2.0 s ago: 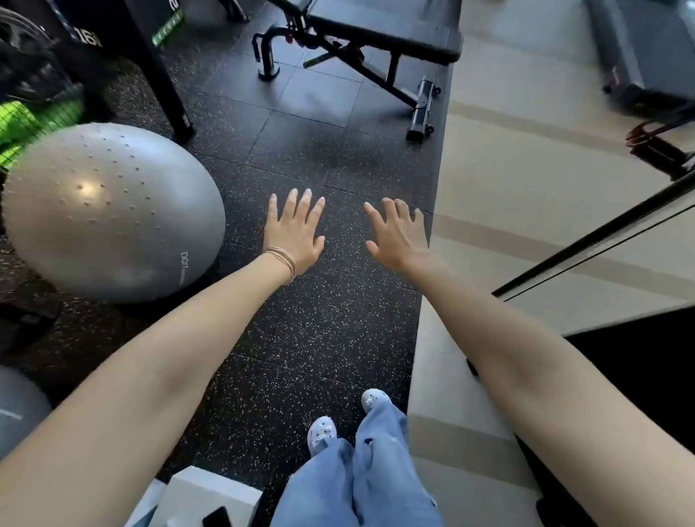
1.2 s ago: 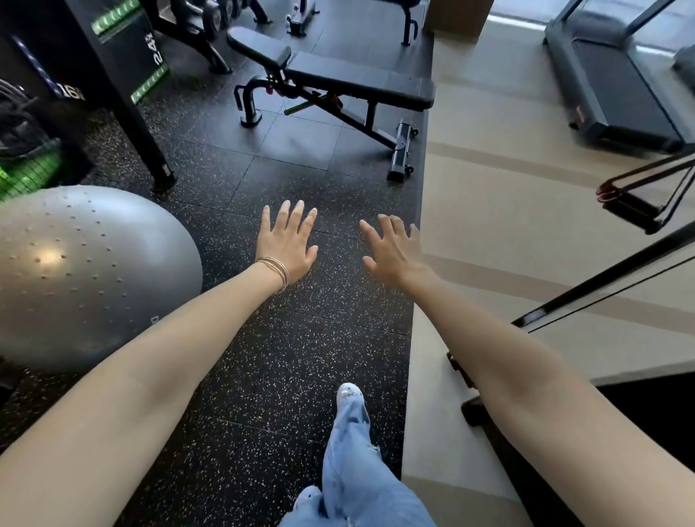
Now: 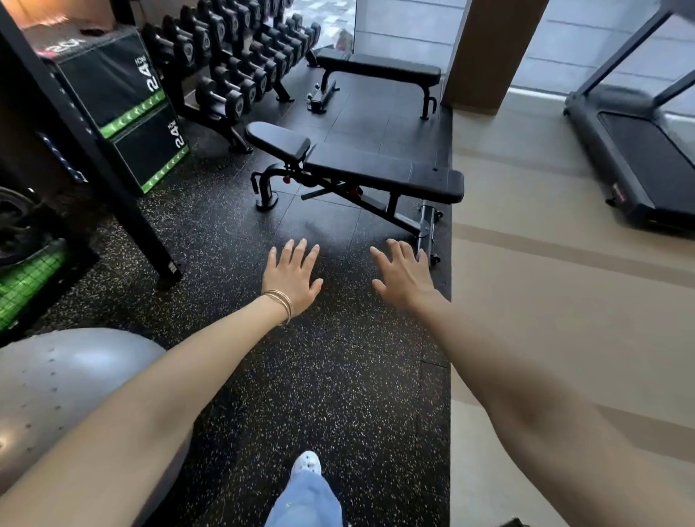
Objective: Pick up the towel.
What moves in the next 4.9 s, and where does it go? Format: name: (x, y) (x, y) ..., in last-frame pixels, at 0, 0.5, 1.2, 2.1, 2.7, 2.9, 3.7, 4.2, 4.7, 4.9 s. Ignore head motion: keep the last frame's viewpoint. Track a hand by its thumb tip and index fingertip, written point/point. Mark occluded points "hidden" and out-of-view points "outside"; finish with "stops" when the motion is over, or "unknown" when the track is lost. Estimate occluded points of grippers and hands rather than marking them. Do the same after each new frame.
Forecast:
left hand: (321, 276)/(314, 242) (319, 225)/(316, 202) (336, 163)/(327, 149) (278, 99)/(271, 86) (246, 78)/(236, 71) (238, 70)/(227, 62) (187, 67)/(178, 58) (153, 58)/(142, 45) (136, 47)/(126, 41) (126, 41)/(115, 33)
right hand: (373, 278)/(374, 243) (360, 228)/(356, 204) (356, 167)/(354, 154) (296, 102)/(291, 87) (258, 72)/(252, 62) (250, 66)/(242, 53) (200, 61)/(195, 54) (164, 54)/(162, 51) (144, 42)/(142, 39) (137, 38)/(133, 34)

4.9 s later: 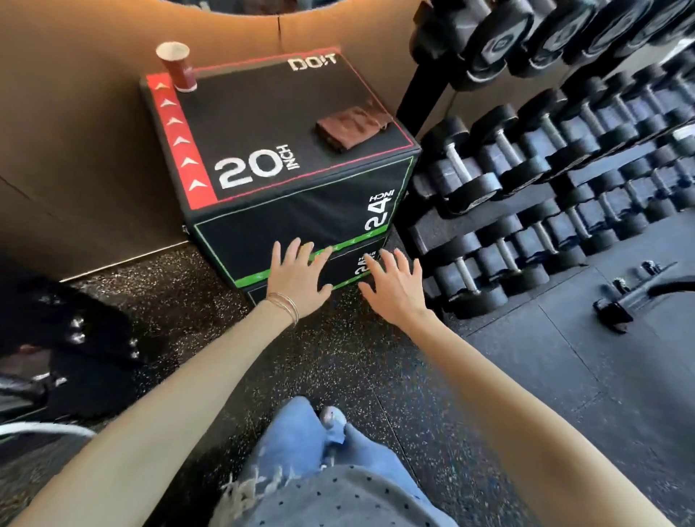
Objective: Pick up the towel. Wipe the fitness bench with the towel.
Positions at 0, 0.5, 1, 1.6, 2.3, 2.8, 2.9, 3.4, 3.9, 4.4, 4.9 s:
reddish-brown towel: (353, 126) (353, 126) (353, 126) (356, 124) (349, 142) (373, 212) (385, 244) (389, 454) outside outside outside
left hand: (331, 280)/(328, 242) (319, 185)/(320, 154) (321, 143)/(318, 118) (328, 133)/(323, 111) (301, 141)/(307, 116) (344, 181)/(370, 163) (361, 202)/(391, 187) (387, 390)/(437, 401) (409, 524)/outside outside outside
right hand: (362, 281)/(368, 252) (343, 189)/(350, 165) (349, 135)/(347, 115) (342, 137)/(345, 125) (335, 145)/(344, 142) (372, 211)/(381, 210) (382, 241)/(395, 243) (395, 449)/(410, 469) outside outside outside

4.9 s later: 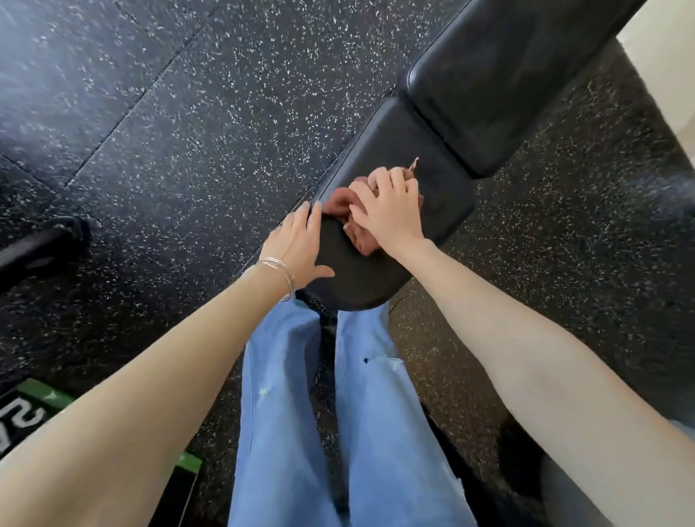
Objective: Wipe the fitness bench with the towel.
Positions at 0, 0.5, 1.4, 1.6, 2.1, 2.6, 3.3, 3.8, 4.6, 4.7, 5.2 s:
reddish-brown towel: (367, 212) (396, 145) (395, 100) (400, 107) (428, 158) (461, 179) (446, 172) (428, 217) (393, 229) (407, 195) (336, 268)
left hand: (332, 271)/(314, 198) (334, 274)/(313, 194) (332, 273)/(311, 195) (332, 273)/(312, 194) (333, 269)/(312, 192) (331, 271)/(311, 195) (331, 273)/(312, 193) (325, 276)/(319, 191) (304, 268)/(324, 186) (301, 265)/(321, 190) (295, 269)/(309, 203)
right hand: (359, 203)/(366, 193) (384, 136)/(392, 131) (382, 86)/(390, 81) (386, 99)/(393, 93) (415, 147)/(423, 146) (455, 169)/(459, 163) (438, 158)/(446, 158) (429, 203)/(444, 201) (391, 206)/(406, 212) (405, 174)/(423, 178) (322, 257)/(338, 256)

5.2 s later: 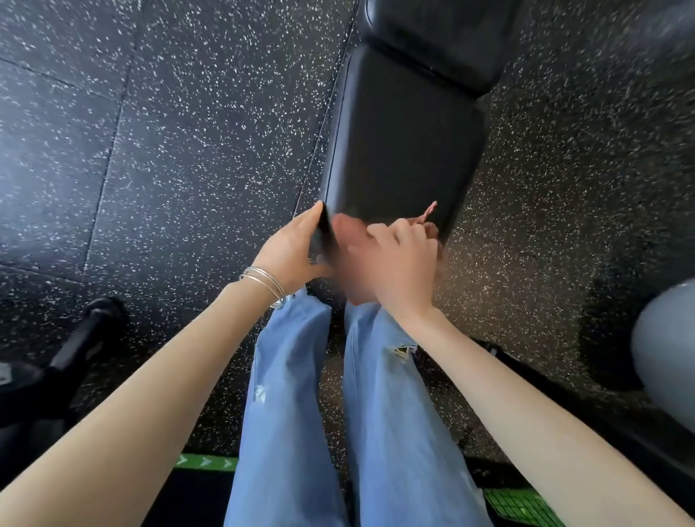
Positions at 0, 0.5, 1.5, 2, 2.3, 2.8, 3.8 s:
reddish-brown towel: (375, 252) (348, 153) (352, 199) (387, 262) (409, 233) (409, 273) (481, 128)
left hand: (332, 269)/(318, 197) (340, 267)/(316, 207) (288, 240)/(300, 198) (374, 165)/(336, 104) (373, 156)/(334, 98) (381, 154)/(334, 102) (396, 95)/(335, 70)
right hand: (355, 246)/(370, 238) (322, 145)/(334, 127) (320, 189)/(330, 178) (365, 262)/(368, 250) (395, 223)/(399, 219) (401, 262)/(411, 259) (477, 125)/(480, 106)

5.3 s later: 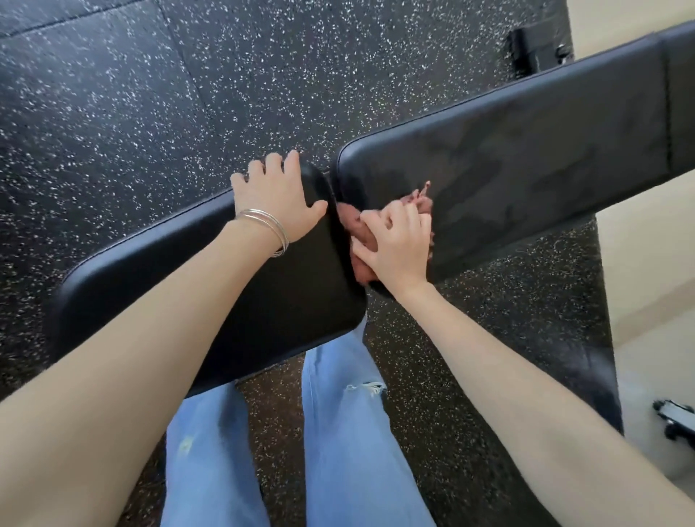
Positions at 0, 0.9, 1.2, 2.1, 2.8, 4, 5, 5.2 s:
reddish-brown towel: (378, 234) (364, 142) (375, 177) (453, 139) (420, 236) (466, 236) (486, 209) (552, 150)
left hand: (322, 197)/(287, 145) (320, 193)/(290, 157) (320, 191)/(292, 151) (321, 192)/(293, 150) (320, 192)/(294, 149) (386, 175)/(354, 127) (414, 159)/(388, 120) (413, 161)/(386, 121)
right hand: (361, 229)/(373, 225) (335, 142)/(347, 121) (360, 193)/(357, 170) (444, 134)/(456, 118) (408, 241)/(409, 225) (463, 233)/(478, 221) (481, 222)/(476, 203) (554, 145)/(564, 132)

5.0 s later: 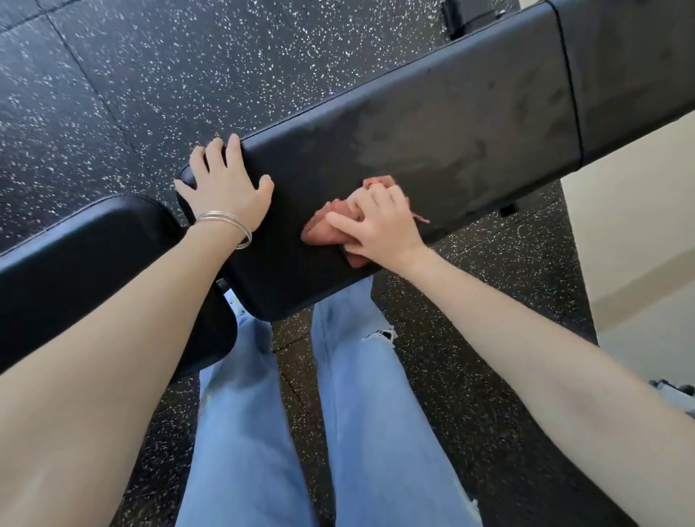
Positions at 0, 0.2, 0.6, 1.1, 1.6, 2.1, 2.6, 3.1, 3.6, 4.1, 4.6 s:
reddish-brown towel: (353, 221) (424, 147) (327, 171) (360, 102) (428, 72) (307, 198) (379, 222) (520, 164) (485, 176) (494, 154) (569, 100)
left hand: (262, 175)/(230, 135) (264, 176)/(228, 136) (261, 174)/(226, 134) (256, 182)/(228, 137) (260, 184)/(224, 140) (244, 198)/(224, 140) (260, 191)/(231, 138) (323, 152)/(293, 103) (402, 108)/(372, 63) (399, 111)/(367, 68) (388, 106)/(370, 64)
right hand: (351, 235)/(340, 216) (423, 143)/(435, 126) (311, 178)/(313, 153) (354, 97)/(366, 74) (422, 73)/(434, 48) (296, 213)/(294, 187) (351, 236)/(366, 213) (516, 160)/(535, 149) (477, 194)/(488, 164) (482, 170)/(499, 147) (568, 91)/(599, 88)

